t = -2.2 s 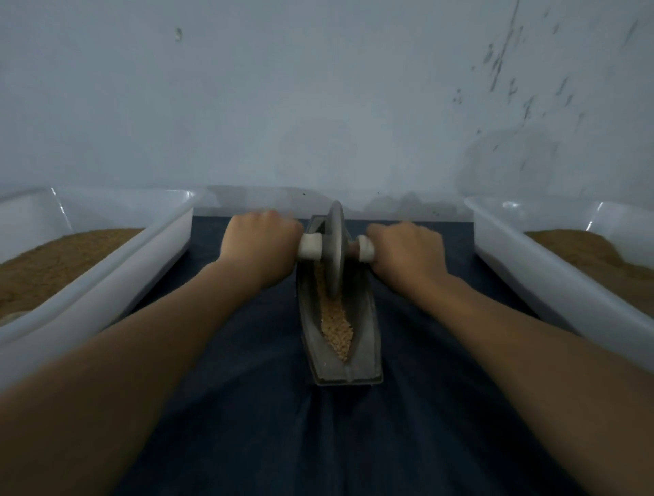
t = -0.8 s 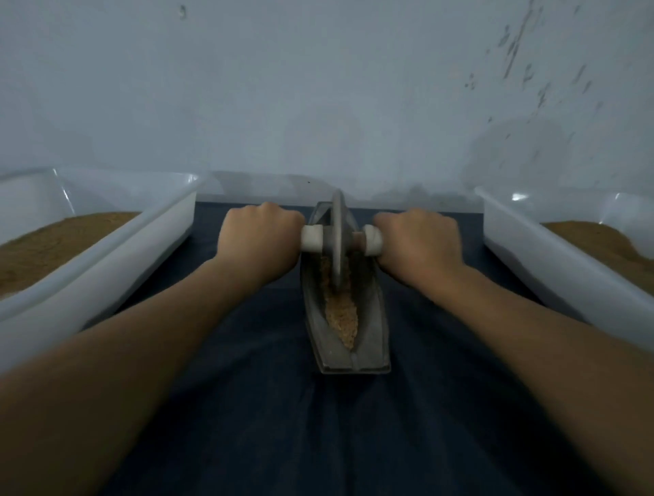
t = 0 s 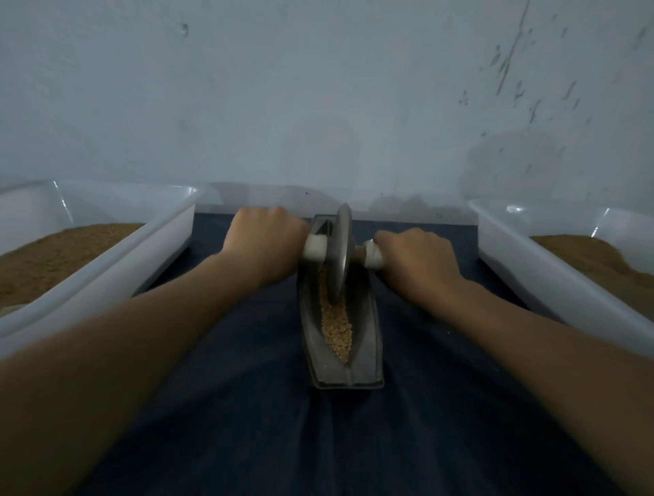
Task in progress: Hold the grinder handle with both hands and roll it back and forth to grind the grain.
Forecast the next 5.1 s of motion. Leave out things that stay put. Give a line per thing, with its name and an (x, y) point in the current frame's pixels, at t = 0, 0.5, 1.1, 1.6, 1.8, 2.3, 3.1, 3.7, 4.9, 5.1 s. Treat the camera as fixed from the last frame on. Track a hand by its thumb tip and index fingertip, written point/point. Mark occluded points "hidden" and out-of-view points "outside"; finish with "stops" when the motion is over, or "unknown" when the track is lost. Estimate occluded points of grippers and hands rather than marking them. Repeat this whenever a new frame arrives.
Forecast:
metal grinding wheel with white handles: (340, 253) (339, 253) (334, 255) (332, 249) (342, 281) (337, 281) (331, 241) (335, 240) (338, 245) (341, 278)
left hand: (288, 241)/(289, 237) (285, 257)/(286, 248) (281, 261)/(280, 256) (283, 251)/(283, 249) (268, 285)/(271, 272) (272, 285)/(270, 277) (286, 242)/(284, 240) (289, 239)/(287, 237) (290, 250)/(288, 246) (279, 282)/(275, 275)
right hand: (379, 258)/(382, 251) (380, 263)/(385, 258) (381, 266)/(384, 260) (374, 254)/(375, 248) (401, 292)/(406, 276) (400, 288)/(401, 275) (376, 245)/(374, 236) (370, 247)/(375, 244) (377, 256)/(381, 252) (399, 282)/(401, 273)

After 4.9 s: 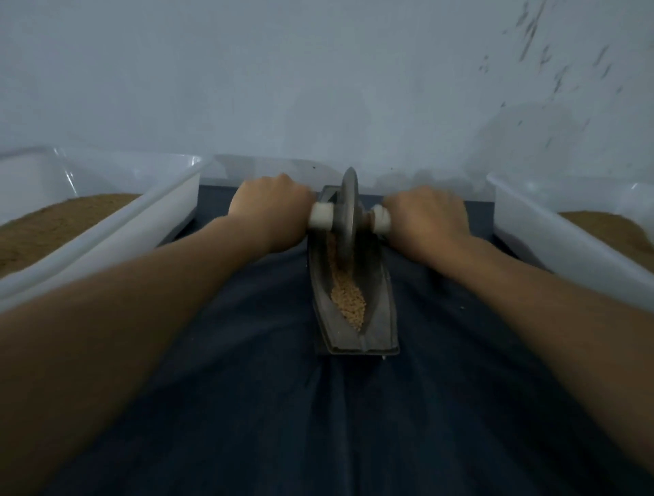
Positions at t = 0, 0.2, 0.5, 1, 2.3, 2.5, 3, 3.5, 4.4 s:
metal grinding wheel with white handles: (348, 218) (353, 252) (349, 215) (343, 213) (353, 246) (342, 221) (342, 234) (349, 233) (342, 235)
left hand: (299, 223)/(297, 219) (288, 255)/(283, 247) (303, 209)/(303, 205) (296, 214)/(293, 212) (278, 253)/(278, 247) (293, 222)/(290, 220) (284, 231)/(282, 230) (284, 234)/(283, 232) (281, 241)/(279, 241)
right hand: (390, 230)/(394, 226) (413, 257)/(416, 247) (384, 226)/(391, 219) (382, 219)/(384, 210) (411, 264)/(416, 251) (391, 230)/(393, 223) (398, 235)/(397, 225) (402, 241)/(402, 233) (398, 245)/(400, 237)

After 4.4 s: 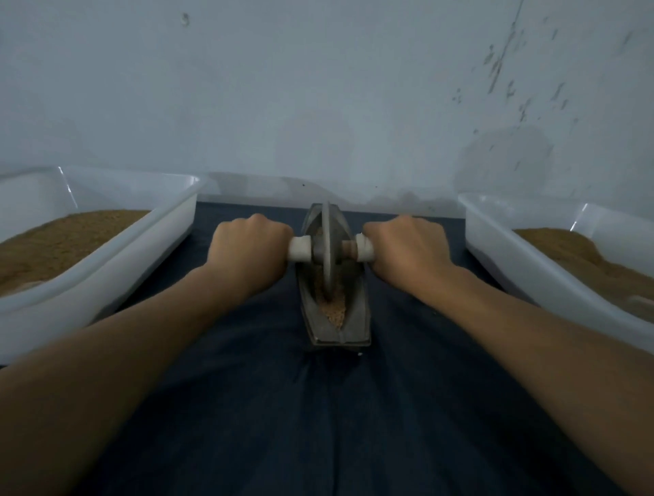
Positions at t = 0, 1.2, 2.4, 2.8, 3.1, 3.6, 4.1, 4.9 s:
metal grinding wheel with white handles: (327, 248) (335, 260) (334, 251) (333, 262) (332, 229) (329, 228) (327, 231) (337, 257)
left hand: (273, 254)/(271, 254) (273, 266)/(272, 257) (278, 248)/(276, 243) (267, 263)/(262, 256) (285, 227)/(283, 223) (281, 227)/(279, 226) (280, 232)/(276, 233) (269, 266)/(269, 257)
right hand: (378, 258)/(379, 251) (386, 261)/(384, 253) (376, 250)/(376, 242) (389, 264)/(394, 256) (366, 234)/(371, 232) (369, 232)/(372, 228) (374, 230)/(372, 226) (392, 263)/(399, 262)

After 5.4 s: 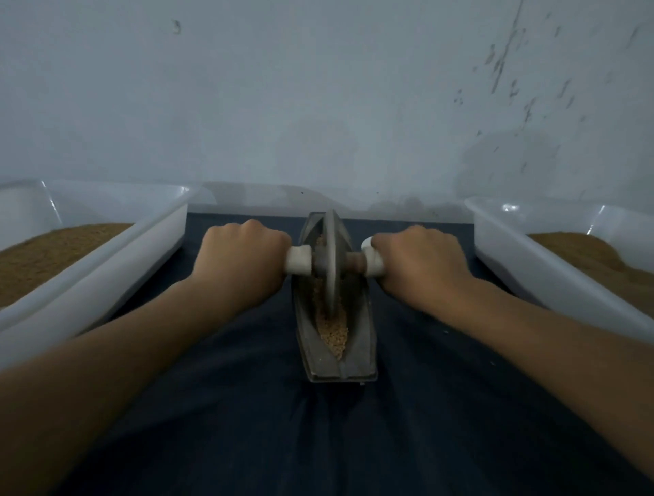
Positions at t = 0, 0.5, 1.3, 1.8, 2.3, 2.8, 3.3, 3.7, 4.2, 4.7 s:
metal grinding wheel with white handles: (332, 262) (335, 258) (331, 243) (328, 262) (333, 269) (340, 282) (337, 278) (329, 252) (333, 243) (327, 239)
left hand: (268, 266)/(266, 262) (273, 259)/(271, 254) (277, 242)/(273, 242) (268, 264)/(264, 261) (262, 274)/(259, 266) (257, 288)/(257, 275) (258, 285)/(257, 277) (273, 253)/(270, 251) (281, 240)/(278, 238) (280, 237)/(279, 237)
right hand: (387, 271)/(390, 264) (379, 263)/(389, 262) (372, 254)/(378, 247) (383, 255)/(385, 251) (393, 266)/(398, 263) (404, 273)/(415, 277) (407, 285)/(416, 278) (385, 254)/(385, 246) (380, 254)/(385, 250) (376, 243)/(380, 237)

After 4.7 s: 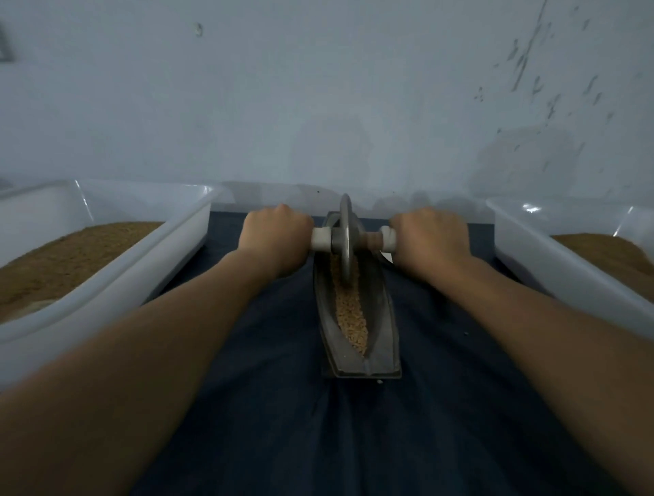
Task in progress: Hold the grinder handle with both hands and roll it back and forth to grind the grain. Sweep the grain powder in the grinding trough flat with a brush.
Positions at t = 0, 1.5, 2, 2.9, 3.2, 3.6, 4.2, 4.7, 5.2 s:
metal grinding wheel with white handles: (346, 239) (346, 247) (349, 251) (351, 259) (347, 238) (327, 230) (276, 203) (260, 198) (264, 197)
small orange-handled brush: hidden hidden hidden hidden hidden (437, 273) (432, 267) (355, 179) (355, 218)
left hand: (300, 237)/(299, 236) (297, 245)/(297, 241) (298, 251)/(298, 248) (297, 265)/(297, 259) (302, 238)/(301, 239) (301, 250)/(294, 255) (277, 243)/(269, 251) (269, 241)/(264, 247) (274, 241)/(266, 245)
right hand: (395, 243)/(399, 237) (398, 249)/(398, 244) (400, 258)/(402, 253) (410, 269)/(414, 263) (397, 243)/(395, 240) (411, 219)/(418, 142) (430, 289)/(421, 262) (359, 171)/(364, 186) (360, 190)/(371, 216)

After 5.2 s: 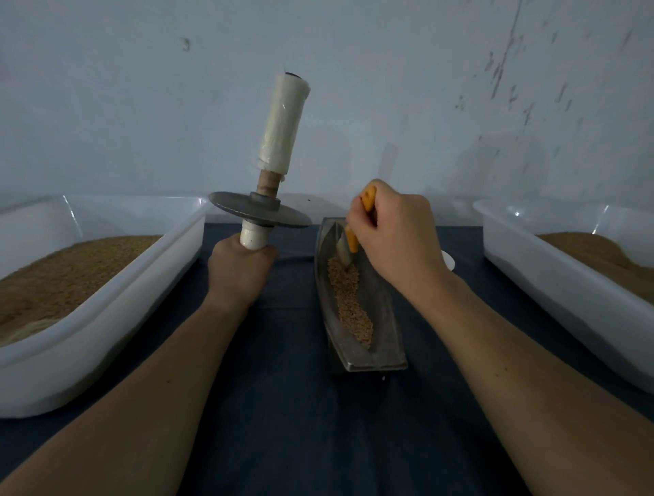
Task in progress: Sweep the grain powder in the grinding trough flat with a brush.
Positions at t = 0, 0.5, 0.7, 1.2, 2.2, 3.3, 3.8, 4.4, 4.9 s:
small orange-handled brush: (357, 225) (357, 236) (359, 223) (357, 236) (361, 264) (358, 253) (352, 246) (355, 248) (351, 228)
right hand: (358, 198)/(370, 222) (361, 211)/(370, 232) (364, 207)/(368, 225) (360, 214)/(365, 232) (329, 190)/(367, 213) (335, 186)/(367, 209) (345, 193)/(358, 214) (348, 189)/(362, 213) (353, 177)/(359, 200)

